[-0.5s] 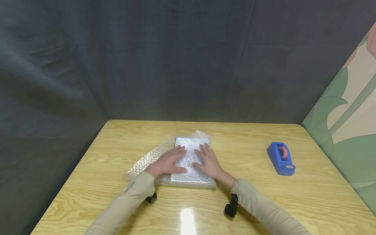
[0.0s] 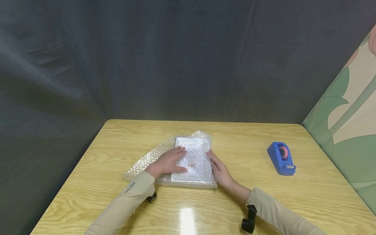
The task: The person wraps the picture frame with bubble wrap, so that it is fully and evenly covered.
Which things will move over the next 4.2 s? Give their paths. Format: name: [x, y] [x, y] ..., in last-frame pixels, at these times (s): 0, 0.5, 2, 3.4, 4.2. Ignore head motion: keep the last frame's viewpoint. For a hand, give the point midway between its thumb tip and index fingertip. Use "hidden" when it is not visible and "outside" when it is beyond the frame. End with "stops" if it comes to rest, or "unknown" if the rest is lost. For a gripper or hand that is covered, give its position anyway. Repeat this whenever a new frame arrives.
clear bubble wrap sheet: [179, 162] [179, 162] [179, 162] [176, 163] [188, 162]
left hand: [192, 161] [192, 161] [172, 150] [138, 164] [181, 159]
right hand: [213, 158] [205, 160] [197, 156] unknown

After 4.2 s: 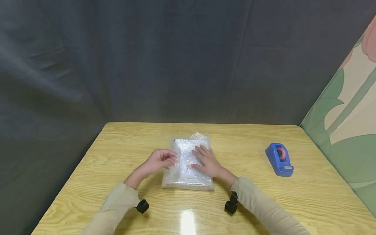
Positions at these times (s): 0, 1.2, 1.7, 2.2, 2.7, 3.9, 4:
left hand: [180, 160] [197, 176] [174, 154] [176, 155] [181, 155] [178, 165] [179, 165]

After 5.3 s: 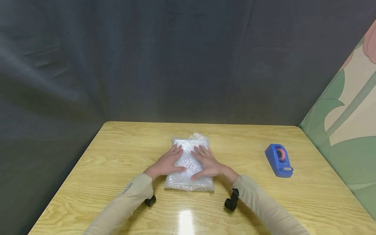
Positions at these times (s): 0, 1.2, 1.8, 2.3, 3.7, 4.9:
strip of clear tape: hidden hidden hidden hidden [289, 166] [289, 184]
right hand: [195, 164] [222, 154] [268, 154] [287, 162] [297, 169] [295, 192]

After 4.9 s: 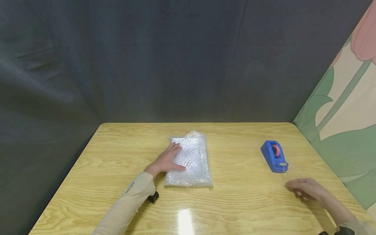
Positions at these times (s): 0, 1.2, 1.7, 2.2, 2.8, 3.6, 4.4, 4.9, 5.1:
strip of clear tape: [284, 179] [285, 179] [285, 170] [282, 167] [283, 166] [285, 171] [221, 150] [194, 146] [188, 150]
right hand: [291, 186] [291, 184] [292, 173] [289, 169] [288, 169] [289, 172] [225, 150] [199, 146] [193, 149]

